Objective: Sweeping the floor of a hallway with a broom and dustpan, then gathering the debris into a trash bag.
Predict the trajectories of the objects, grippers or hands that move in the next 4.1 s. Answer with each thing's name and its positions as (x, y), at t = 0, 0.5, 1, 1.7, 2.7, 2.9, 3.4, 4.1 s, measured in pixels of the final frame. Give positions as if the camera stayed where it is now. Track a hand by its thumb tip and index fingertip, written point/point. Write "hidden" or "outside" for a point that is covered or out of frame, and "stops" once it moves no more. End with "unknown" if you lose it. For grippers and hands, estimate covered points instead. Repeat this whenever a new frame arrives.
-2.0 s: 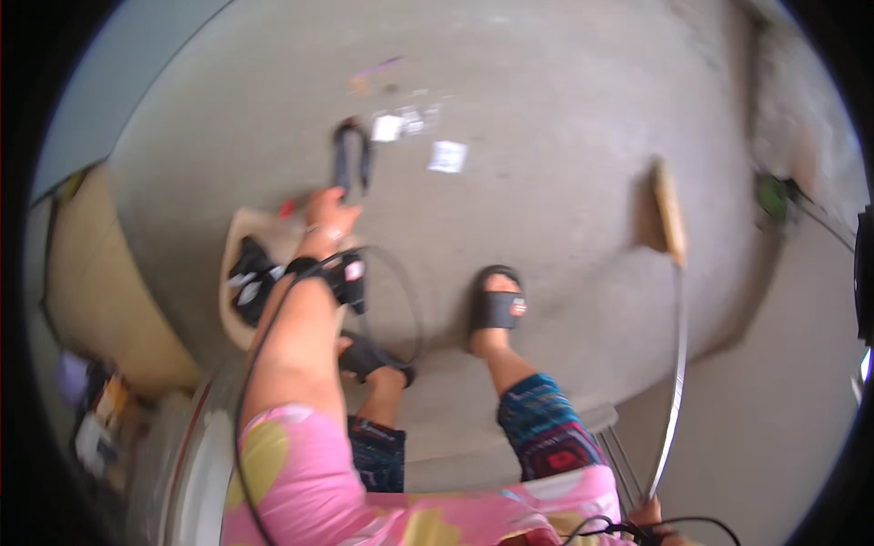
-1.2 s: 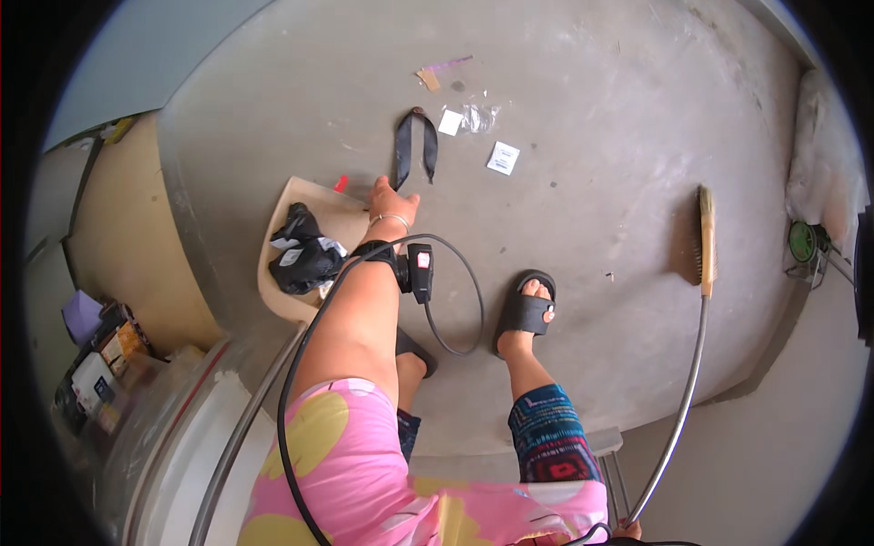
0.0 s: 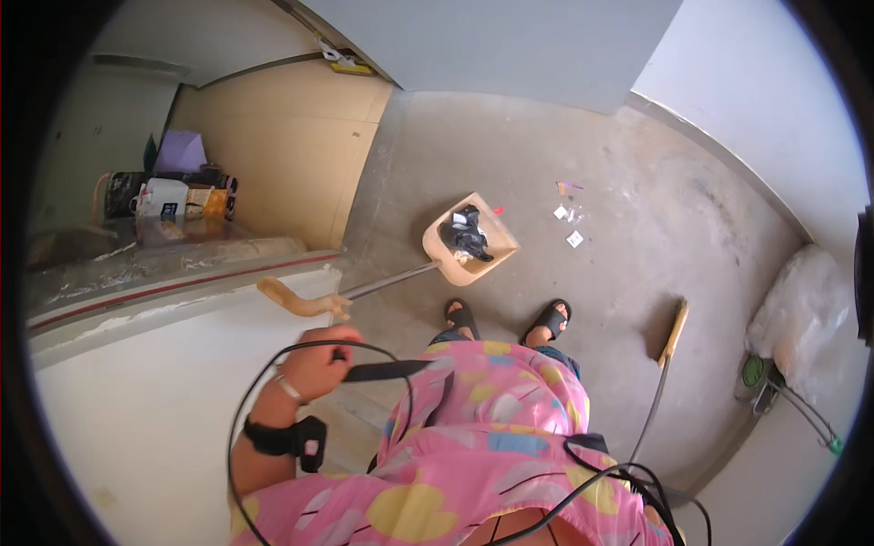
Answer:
broom with beige head and metal handle: (664, 375) (629, 369) (495, 275) (643, 204) (680, 127) (661, 157) (515, 247) (522, 264)
beige long-handled dustpan: (464, 243) (464, 243) (447, 234) (449, 231) (452, 229) (461, 225) (451, 237) (447, 237)
black fabric strap: (382, 370) hidden hidden hidden (332, 252) (338, 245) (325, 259) (308, 276)
left hand: (342, 355)/(353, 339) (280, 322)/(277, 290) (297, 291)/(293, 292) (302, 280)/(300, 281) (300, 278)/(299, 281) (311, 269)/(309, 271) (306, 275)/(306, 278) (301, 284)/(301, 285)
right hand: (609, 477)/(618, 465) (606, 416)/(609, 419) (492, 303)/(497, 309) (619, 277)/(622, 282) (724, 205)/(721, 199) (672, 230)/(674, 224) (593, 354)/(586, 331) (598, 369)/(596, 348)

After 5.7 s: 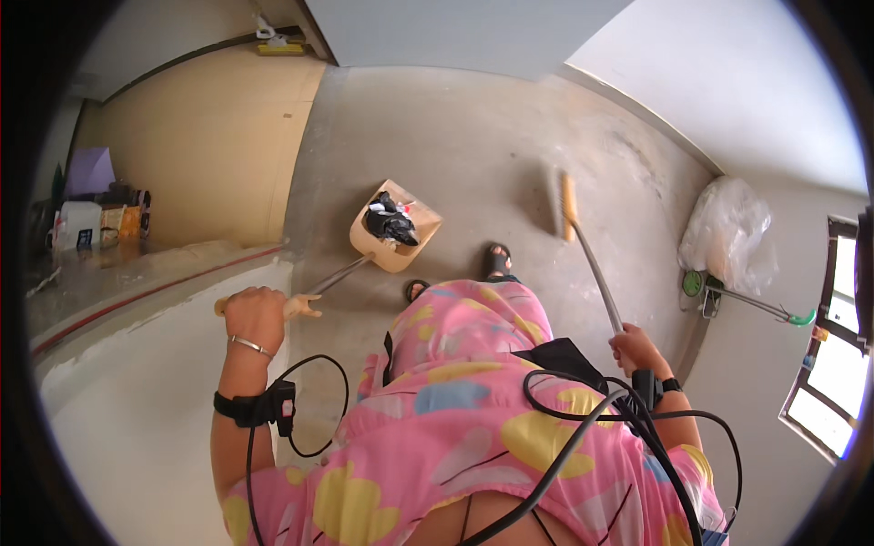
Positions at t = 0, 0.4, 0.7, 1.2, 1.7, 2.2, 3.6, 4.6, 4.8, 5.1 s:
broom with beige head and metal handle: (586, 248) (513, 261) (405, 222) (299, 128) (294, 89) (328, 150) (475, 153) (573, 260) (547, 261) (465, 183)
beige long-handled dustpan: (392, 229) (354, 241) (329, 255) (285, 266) (304, 223) (325, 250) (561, 309) (593, 333) (580, 322) (518, 294)
black fabric strap: hidden hidden hidden hidden (286, 355) (309, 365) (641, 381) hidden hidden hidden
left hand: (270, 306)/(272, 308) (250, 340)/(253, 341) (249, 359)/(251, 360) (254, 360)/(256, 366) (283, 372)/(288, 380) (314, 387)/(317, 390) (654, 394)/(654, 392) (644, 392)/(641, 390) (645, 391)/(644, 389) (610, 394)/(608, 393)
right hand: (612, 337)/(612, 332) (565, 339)/(565, 334) (472, 284)/(477, 285) (401, 146)/(404, 136) (356, 110)/(353, 107) (412, 113)/(409, 114) (544, 122)/(530, 117) (611, 172)/(590, 180) (618, 141)/(585, 151) (568, 85)/(531, 90)

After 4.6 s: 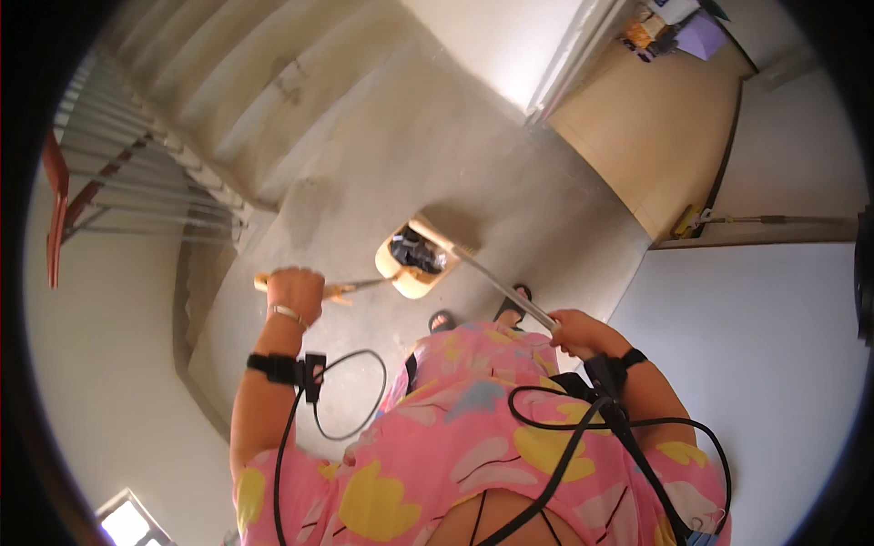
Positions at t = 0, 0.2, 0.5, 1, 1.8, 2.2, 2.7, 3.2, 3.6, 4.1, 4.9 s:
broom with beige head and metal handle: (486, 276) (517, 237) (606, 203) (696, 155) (687, 133) (646, 110) (608, 197) (445, 278) (425, 145) (366, 204) (443, 422)
beige long-handled dustpan: (414, 259) (429, 253) (499, 202) (636, 114) (630, 92) (617, 122) (511, 280) (423, 391) (404, 389) (409, 394) (439, 470)
black fabric strap: hidden hidden hidden (539, 116) (562, 89) (543, 208) (494, 386) hidden hidden hidden hidden
left hand: (308, 292)/(312, 291) (308, 294)/(310, 295) (352, 236)/(352, 237) (527, 92)/(522, 94) (565, 97)/(564, 99) (597, 203)/(599, 204) (502, 404)/(503, 406) (454, 503)/(453, 502) (467, 508)/(468, 508) (470, 501)/(473, 500) (470, 522)/(472, 520)
right hand: (557, 341)/(549, 324) (599, 340)/(590, 314) (651, 310)/(647, 290) (717, 225)/(714, 224) (703, 147)/(703, 150) (666, 137)/(671, 142) (639, 211)/(644, 214) (506, 273)/(507, 269) (451, 152)/(455, 152) (407, 203)/(410, 200) (477, 385)/(465, 379)

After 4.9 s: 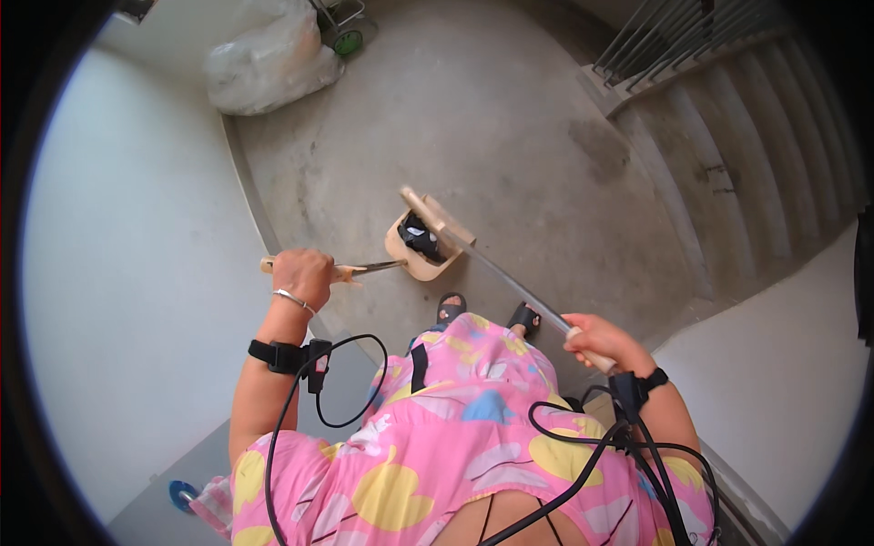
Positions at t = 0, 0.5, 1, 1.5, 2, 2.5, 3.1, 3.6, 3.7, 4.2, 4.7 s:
broom with beige head and metal handle: (498, 272) (533, 248) (512, 282) (495, 272) (446, 322) (568, 348) (684, 488) (678, 508) (675, 515) (663, 538) (667, 537)
beige long-handled dustpan: (422, 244) (399, 252) (369, 260) (357, 271) (360, 268) (488, 239) (682, 419) (696, 482) (692, 490) (679, 516) (684, 519)
black fabric strap: hidden hidden hidden hidden (263, 283) (400, 378) (617, 469) hidden hidden hidden hidden
left hand: (315, 273)/(319, 275) (313, 296)/(310, 299) (231, 300)/(232, 303) (237, 300)/(240, 302) (246, 290)/(247, 292) (282, 261)/(277, 265) (638, 456)/(629, 463) (733, 461)/(734, 465) (733, 464)/(734, 467) (721, 491)/(721, 493) (716, 495)/(718, 495)
right hand: (567, 344)/(555, 319) (584, 353)/(584, 327) (522, 374)/(541, 349) (502, 349)/(515, 332) (509, 437)/(511, 406) (568, 497)/(581, 465) (651, 532)/(651, 529) (658, 532)/(657, 525) (656, 536)/(656, 529) outside outside

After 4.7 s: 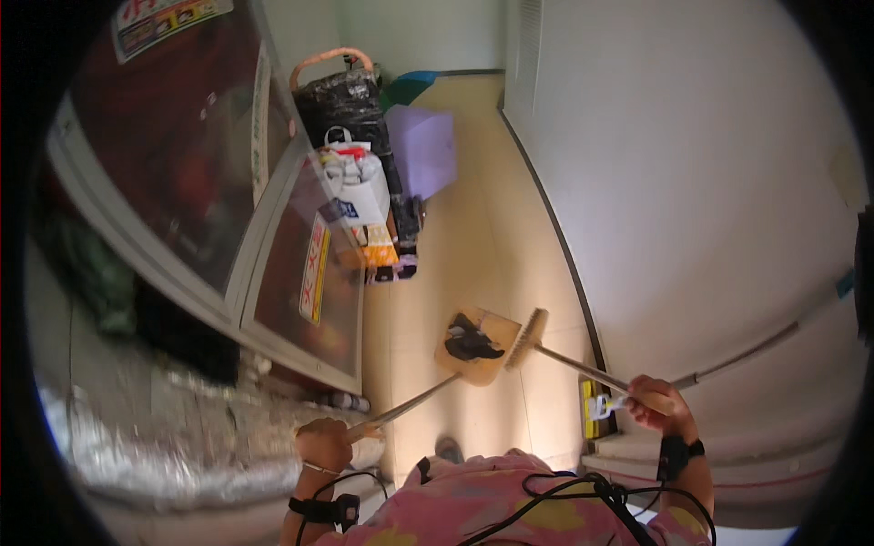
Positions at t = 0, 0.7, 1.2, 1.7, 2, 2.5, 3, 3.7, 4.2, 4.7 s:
broom with beige head and metal handle: (565, 360) (562, 143) (536, 87) (523, 69) (508, 58) (503, 50) (486, 42) (485, 36) (492, 35) (507, 46)
beige long-handled dustpan: (475, 348) (512, 146) (499, 91) (497, 66) (483, 61) (485, 52) (471, 45) stops
left hand: (341, 432)/(337, 436) (427, 170)/(423, 172) (445, 104)/(442, 104) (454, 72)/(452, 73) (448, 65)/(446, 65) (455, 52)/(454, 53) (444, 45)/(443, 45) (444, 35)/(444, 35) (440, 34)/(440, 34) (447, 30)/(446, 29)
right hand: (642, 383)/(636, 384) (604, 176)/(602, 177) (572, 108)/(571, 112) (541, 75)/(541, 77) (526, 64)/(525, 67) (515, 54)/(515, 56) (498, 43)/(498, 46) (494, 35)/(493, 37) (503, 38)/(503, 39) (531, 54)/(530, 54)

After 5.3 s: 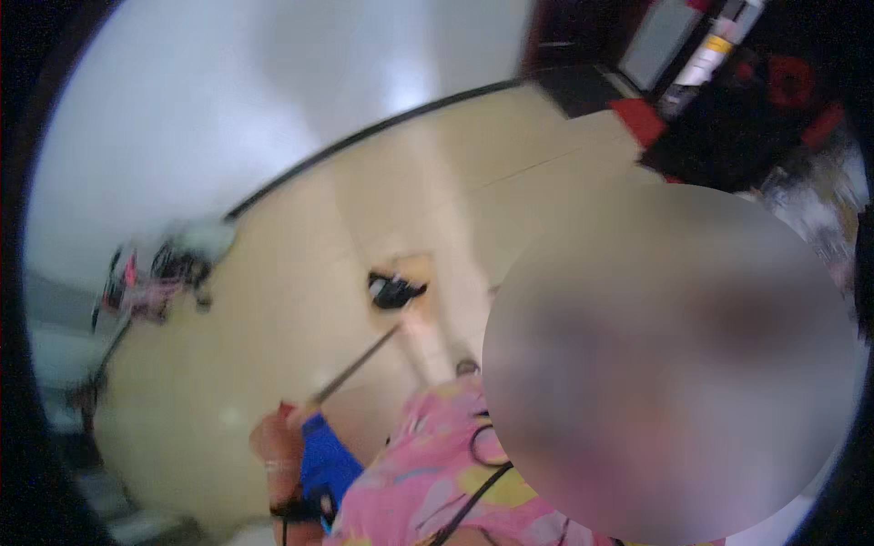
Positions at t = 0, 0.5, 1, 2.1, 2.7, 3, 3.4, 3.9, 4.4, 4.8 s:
broom with beige head and metal handle: (523, 313) (480, 320) stops
beige long-handled dustpan: (400, 291) (394, 290) (408, 298) (378, 260) (369, 253) (363, 253) (360, 252) (353, 249) (339, 236) (339, 236)
black fabric strap: hidden (317, 393) hidden hidden (255, 291) (194, 338) (159, 307) (175, 264) (202, 238) (212, 240)
left hand: (296, 410)/(289, 420) (293, 391)/(292, 394) (304, 403)/(305, 399) (277, 313)/(278, 314) (237, 259)/(234, 270) (190, 313)/(189, 322) (157, 290)/(157, 295) (175, 248)/(175, 252) (198, 225)/(196, 228) (211, 227)/(210, 231)
right hand: (622, 348)/(613, 348) (615, 342)/(614, 350) (613, 346)/(605, 355) (313, 319)/(303, 297) (323, 241)/(320, 238) (324, 229)/(323, 222) (293, 201)/(297, 209) (354, 274)/(371, 271) (294, 384)/(310, 387) (279, 341)/(293, 344)

